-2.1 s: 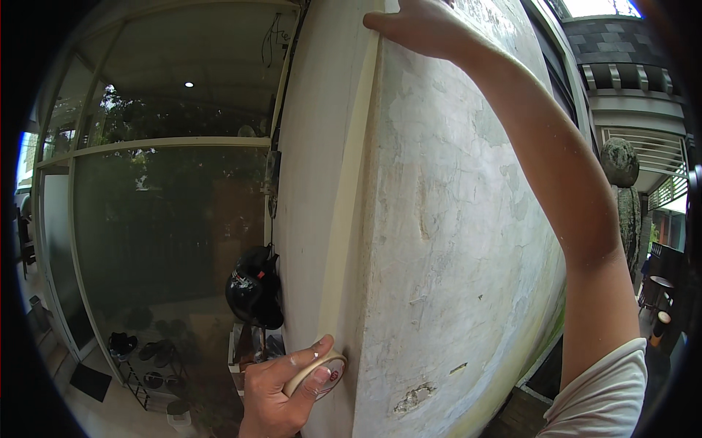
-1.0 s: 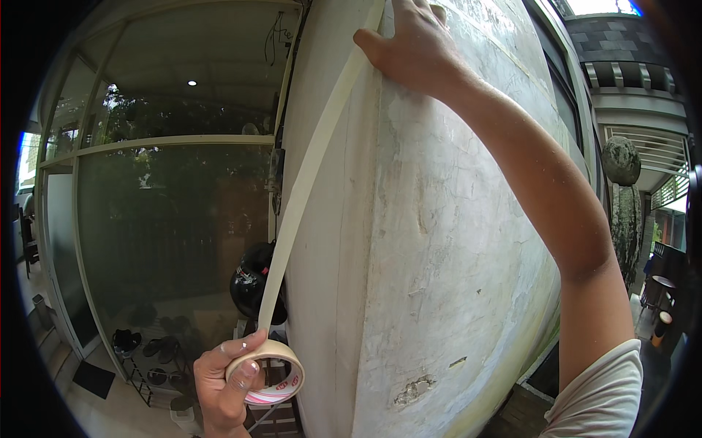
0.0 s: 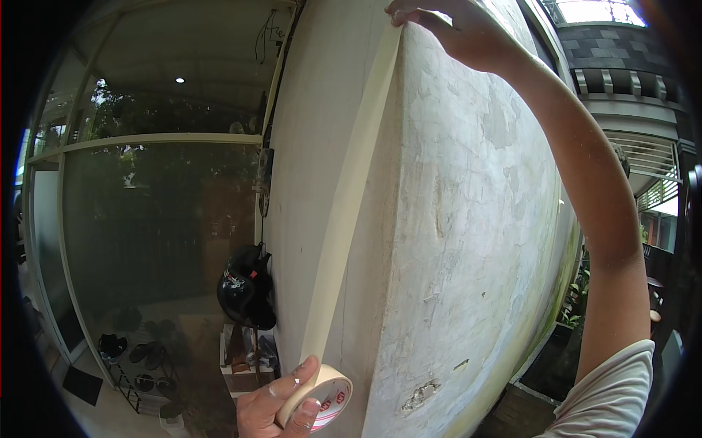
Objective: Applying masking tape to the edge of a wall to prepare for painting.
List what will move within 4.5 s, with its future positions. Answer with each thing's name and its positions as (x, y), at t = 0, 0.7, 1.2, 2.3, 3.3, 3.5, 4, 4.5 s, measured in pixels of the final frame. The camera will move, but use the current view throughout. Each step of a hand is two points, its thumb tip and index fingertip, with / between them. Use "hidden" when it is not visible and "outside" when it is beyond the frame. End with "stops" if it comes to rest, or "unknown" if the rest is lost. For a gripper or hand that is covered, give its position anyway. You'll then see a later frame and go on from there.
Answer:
beige masking tape roll: (318, 399) (326, 397) (323, 397) (336, 391) (301, 421) (305, 423) (323, 416) (349, 417)
left hand: (316, 405)/(311, 368) (323, 401)/(318, 364) (317, 403)/(311, 363) (340, 399)/(323, 367) (270, 427)/(262, 400) (274, 431)/(265, 402) (309, 422)/(283, 392) (337, 423)/(334, 400)
right hand: (409, 15)/(394, 12) (409, 9)/outside (411, 14)/(390, 9) (404, 35)/(385, 35) (406, 60)/(384, 54) (400, 49)/(386, 49) (407, 44)/(387, 48) (418, 50)/(404, 62)

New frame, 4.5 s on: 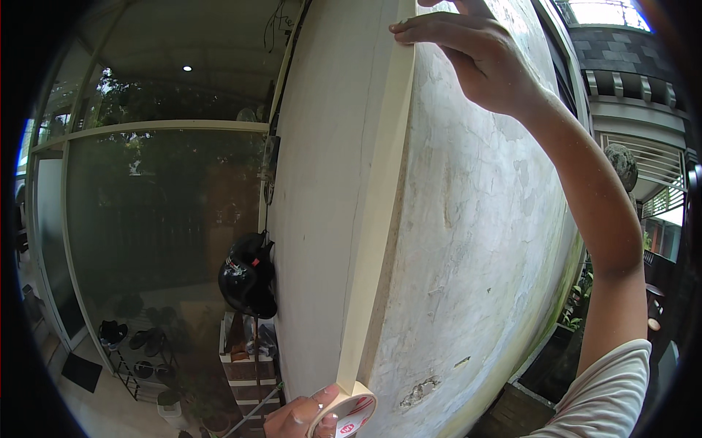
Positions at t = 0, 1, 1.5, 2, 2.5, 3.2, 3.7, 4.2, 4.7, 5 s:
beige masking tape roll: (344, 412) (335, 401) (335, 406) (338, 421) (317, 424) (322, 416) (338, 416) stops
left hand: (332, 418)/(329, 394) (327, 404)/(324, 383) (330, 404)/(330, 382) (326, 420)/(331, 394) (304, 422)/(305, 400) (305, 420)/(311, 395) (327, 415)/(331, 389) (323, 412)/(323, 386) (325, 415)/(327, 385) (327, 411)/(331, 383)
right hand: (426, 35)/(411, 46) (447, 62)/(393, 61) (429, 85)/(389, 93) (428, 85)/(389, 96) (420, 82)/(395, 92) (424, 83)/(398, 93) (434, 101)/(394, 106) (418, 196)/(383, 194) (407, 251)/(383, 224) (404, 269)/(382, 236)

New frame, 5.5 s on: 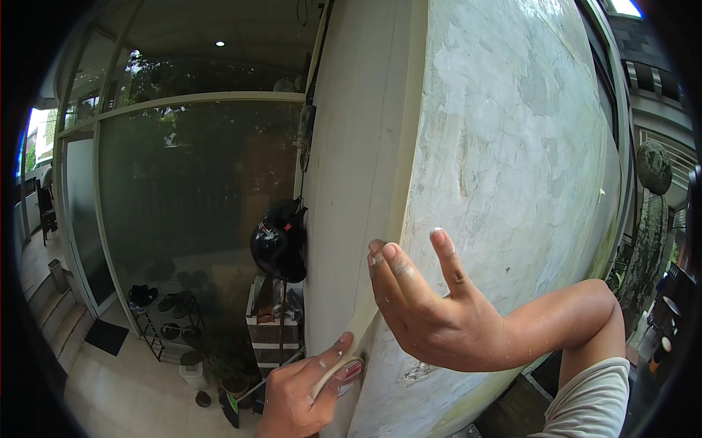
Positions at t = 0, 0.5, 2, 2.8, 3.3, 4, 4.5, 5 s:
beige masking tape roll: (340, 376) (338, 375) (337, 392) (327, 429) (328, 437) outside outside outside
left hand: (339, 372)/(344, 338) (340, 370)/(353, 329) (325, 392)/(335, 369) (307, 432)/(307, 421) outside/(311, 431) outside outside outside
right hand: (411, 295)/(393, 263) (406, 322)/(383, 302) (413, 315)/(376, 296) unknown

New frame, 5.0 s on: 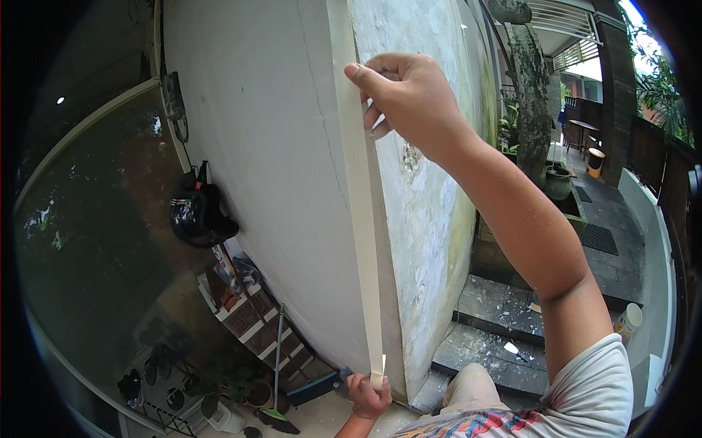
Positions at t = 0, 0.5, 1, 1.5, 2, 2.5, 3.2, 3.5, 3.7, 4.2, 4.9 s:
beige masking tape roll: (378, 373) (378, 365) (386, 356) stops
left hand: (386, 379)/(374, 378) (386, 370)/(375, 370) (394, 363)/(382, 361) stops
right hand: (354, 72)/(356, 93) (350, 75)/(361, 94) (358, 76)/(372, 95) (361, 77)/(377, 100) (360, 76)/(377, 98) (365, 76)/(376, 99) (359, 75)/(372, 95) (361, 75)/(372, 96) (360, 75)/(373, 97) (358, 73)/(374, 93) outside/(355, 5)

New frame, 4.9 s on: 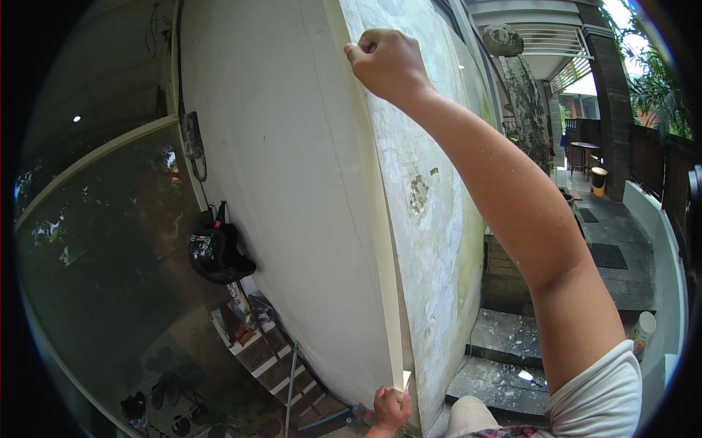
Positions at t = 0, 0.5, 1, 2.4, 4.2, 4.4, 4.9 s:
beige masking tape roll: (401, 387) (398, 388) (404, 387) (363, 418) (384, 411) (386, 411) (389, 407)
left hand: (407, 393)/(396, 392) (404, 397)/(395, 395) (408, 397)/(400, 396) (371, 423)/(361, 421) (395, 418)/(377, 410) stops
right hand: (351, 47)/(360, 60) (339, 30)/(355, 30) (340, 25)/(356, 24) (335, 25)/(350, 25) (334, 0)/(348, 18) (335, 5)/(349, 20) (339, 29)/(355, 42)

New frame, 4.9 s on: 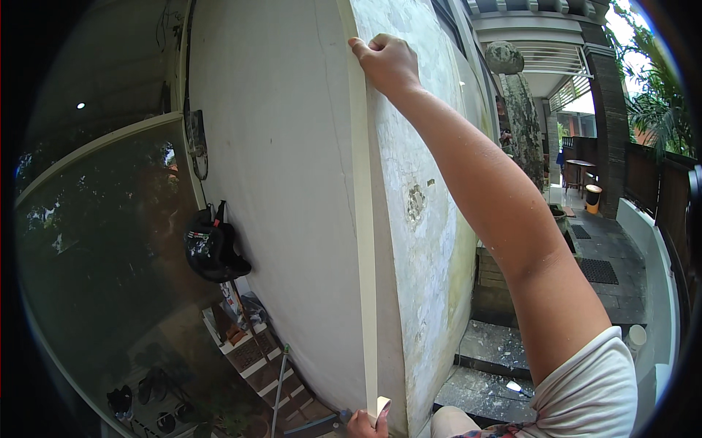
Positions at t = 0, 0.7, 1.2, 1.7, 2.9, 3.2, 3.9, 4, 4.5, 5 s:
beige masking tape roll: (378, 411) (382, 406) (383, 403) (390, 397) (389, 406) (393, 402) stops
left hand: (387, 417)/(364, 410) (386, 408)/(372, 406) (387, 405)/(375, 406) (393, 400)/(381, 402) (391, 409)/(381, 410) (393, 406)/(383, 407) (398, 403)/(386, 405) stops
right hand: (352, 44)/(365, 57) (348, 58)/(367, 62) (351, 84)/(373, 87) (357, 118)/(379, 119) (356, 132)/(371, 143) (361, 135)/(375, 147) (364, 137)/(385, 151) (364, 137)/(385, 151) (362, 111)/(388, 111) (340, 13)/(369, 12)

